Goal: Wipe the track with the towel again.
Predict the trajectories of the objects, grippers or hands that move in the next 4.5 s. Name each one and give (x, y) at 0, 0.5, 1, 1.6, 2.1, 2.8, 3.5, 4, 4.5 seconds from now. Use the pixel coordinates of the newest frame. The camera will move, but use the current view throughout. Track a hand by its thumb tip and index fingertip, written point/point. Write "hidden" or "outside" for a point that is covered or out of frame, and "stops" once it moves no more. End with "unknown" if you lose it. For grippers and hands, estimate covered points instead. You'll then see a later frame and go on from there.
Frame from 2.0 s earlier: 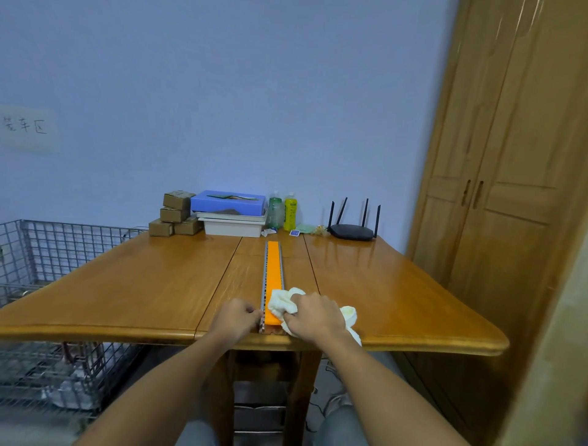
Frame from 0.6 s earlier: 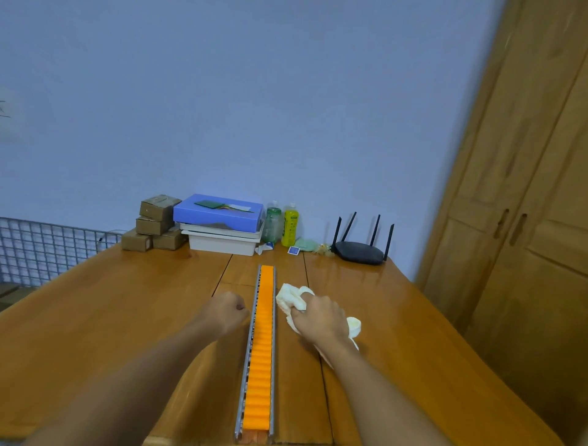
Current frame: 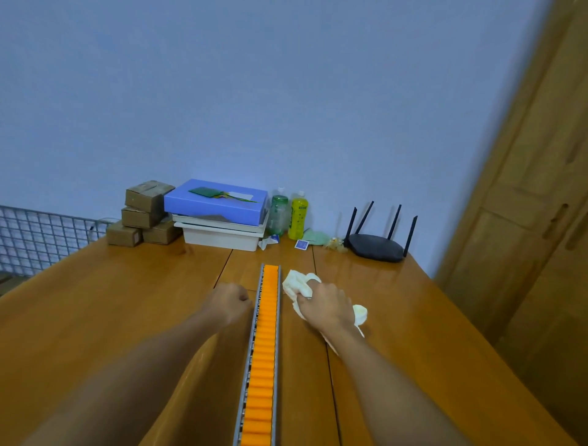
white towel: (301, 287) (294, 272) (319, 281) (315, 279) (314, 279) (313, 293) (320, 312) (326, 331) (335, 370)
left hand: (247, 301)/(245, 310) (258, 289)/(261, 279) (260, 283)/(262, 274) (260, 282)/(262, 276) (258, 283)/(259, 274) (259, 284)/(260, 277) (252, 305)/(265, 302) (249, 338)/(256, 325) (242, 371)/(248, 367)
right hand: (301, 290)/(307, 286) (295, 275)/(300, 275) (289, 264)/(295, 257) (282, 264)/(283, 259) (282, 273)/(281, 268) (281, 288)/(281, 284) (283, 307)/(283, 302) (282, 328)/(281, 321) (280, 361)/(281, 352)

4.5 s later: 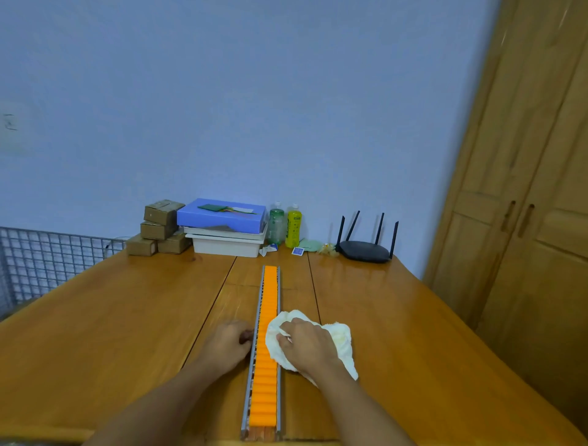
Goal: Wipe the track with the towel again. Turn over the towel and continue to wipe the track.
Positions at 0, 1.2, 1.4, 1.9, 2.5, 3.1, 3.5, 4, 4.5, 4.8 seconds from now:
white towel: (326, 335) outside outside (287, 362) (256, 286) (241, 273) (241, 280) (246, 281) (246, 287) (246, 289)
left hand: (250, 342)/(256, 338) (239, 438)/(240, 439) outside/(241, 431) (261, 364)/(263, 384) (265, 250)/(268, 243) (245, 246)/(245, 229) (247, 256)/(249, 245) (255, 263)/(258, 247) (260, 267)/(263, 257) (259, 271)/(264, 258)
right hand: (281, 328)/(282, 324) (278, 443)/(290, 432) outside/(291, 439) (303, 339)/(297, 345) (263, 244)/(256, 252) (290, 253)/(284, 255) (289, 268)/(285, 271) (279, 277)/(278, 278) stops

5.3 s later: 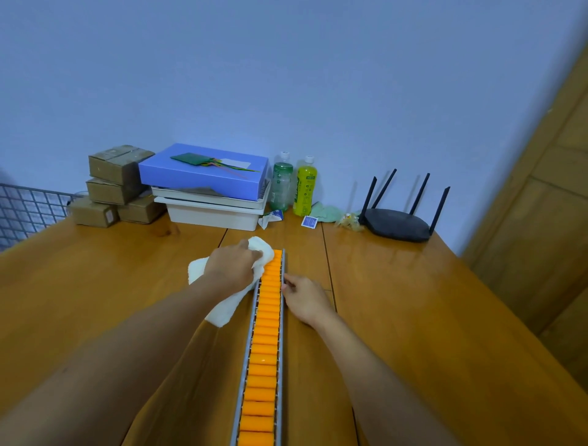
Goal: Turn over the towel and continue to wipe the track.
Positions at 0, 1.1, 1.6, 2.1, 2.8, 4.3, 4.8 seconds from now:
white towel: (234, 294) (214, 372) (204, 416) outside outside outside outside
left hand: (252, 267)/(261, 249) (233, 334)/(244, 309) (223, 374)/(234, 345) outside/(225, 404) outside outside outside
right hand: (283, 282)/(277, 281) (290, 347)/(277, 337) (284, 401)/(276, 395) outside outside outside outside

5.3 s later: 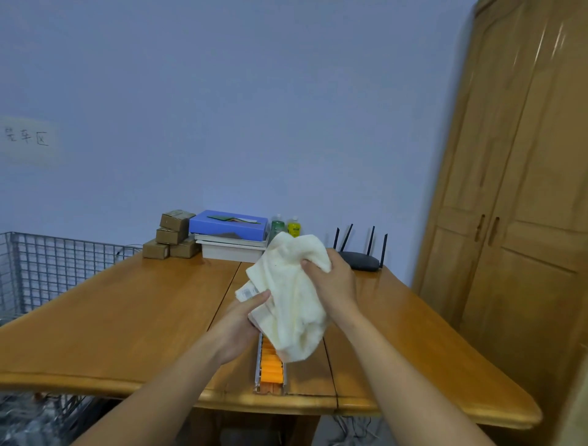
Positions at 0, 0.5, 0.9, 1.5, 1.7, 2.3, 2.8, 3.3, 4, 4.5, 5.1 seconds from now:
white towel: (288, 292) (285, 278) (285, 270) (292, 288) (312, 304) (289, 279) (291, 267) (290, 268) (301, 271) (325, 291) (338, 319)
left hand: (271, 293)/(276, 283) (271, 262)/(267, 262) (263, 240)/(261, 241) (268, 259)/(262, 261) (286, 254)/(287, 257) (282, 250)/(288, 254) (275, 243)/(283, 249) (260, 244)/(271, 245) (274, 246)/(282, 252) (302, 264)/(307, 269) (315, 297)/(312, 298)
right hand: (308, 261)/(310, 258) (308, 254)/(312, 256) (326, 251)/(323, 250) (329, 257)/(325, 264) (322, 251)/(324, 259) (310, 263)/(311, 274) (310, 256)/(312, 252) (321, 247)/(315, 251) (331, 249)/(328, 255) (355, 266)/(353, 272) (363, 289)/(371, 289)

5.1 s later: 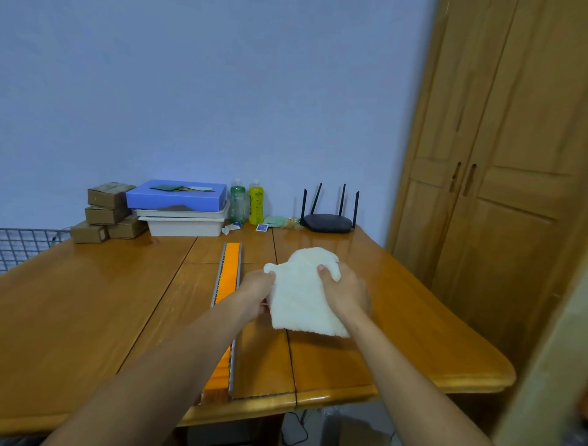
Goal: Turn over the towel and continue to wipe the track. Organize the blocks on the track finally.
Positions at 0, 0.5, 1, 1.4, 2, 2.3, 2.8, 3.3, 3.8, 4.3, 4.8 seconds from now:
white towel: (305, 292) (296, 307) (298, 311) (296, 312) (286, 314) (307, 303) stops
left hand: (272, 275)/(270, 275) (261, 291)/(258, 282) (258, 296)/(259, 284) (261, 297)/(259, 288) (220, 273)/(222, 273) (213, 272)/(213, 270) (221, 253)/(221, 253) (219, 254)/(224, 263) (219, 255)/(223, 256) (219, 260)/(221, 259) (217, 272)/(219, 271)
right hand: (325, 262)/(336, 259) (311, 281)/(324, 278) (309, 286)/(322, 280) (307, 291)/(321, 285) (288, 281)/(292, 274) (246, 261)/(254, 254) (230, 243)/(238, 244) (224, 240)/(233, 242) (229, 243)/(237, 252) (228, 253)/(236, 260) (226, 264)/(239, 273)

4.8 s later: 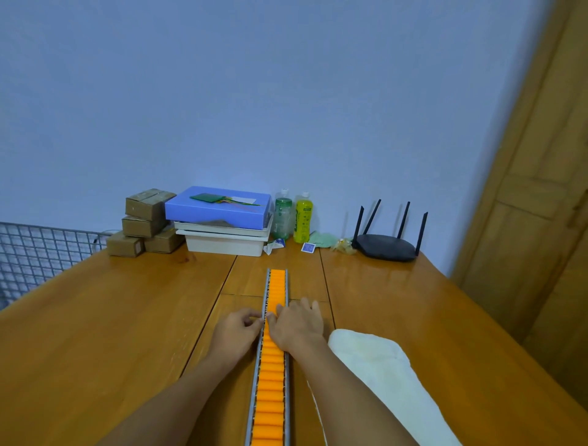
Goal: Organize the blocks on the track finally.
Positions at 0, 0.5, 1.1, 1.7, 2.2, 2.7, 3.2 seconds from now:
left hand: (261, 316)/(262, 313) (261, 342)/(263, 335) (258, 371)/(262, 359) (251, 421)/(259, 406) outside outside outside
right hand: (272, 308)/(286, 318) (273, 327)/(287, 340) (274, 357)/(287, 360) (274, 407)/(288, 399) outside outside outside

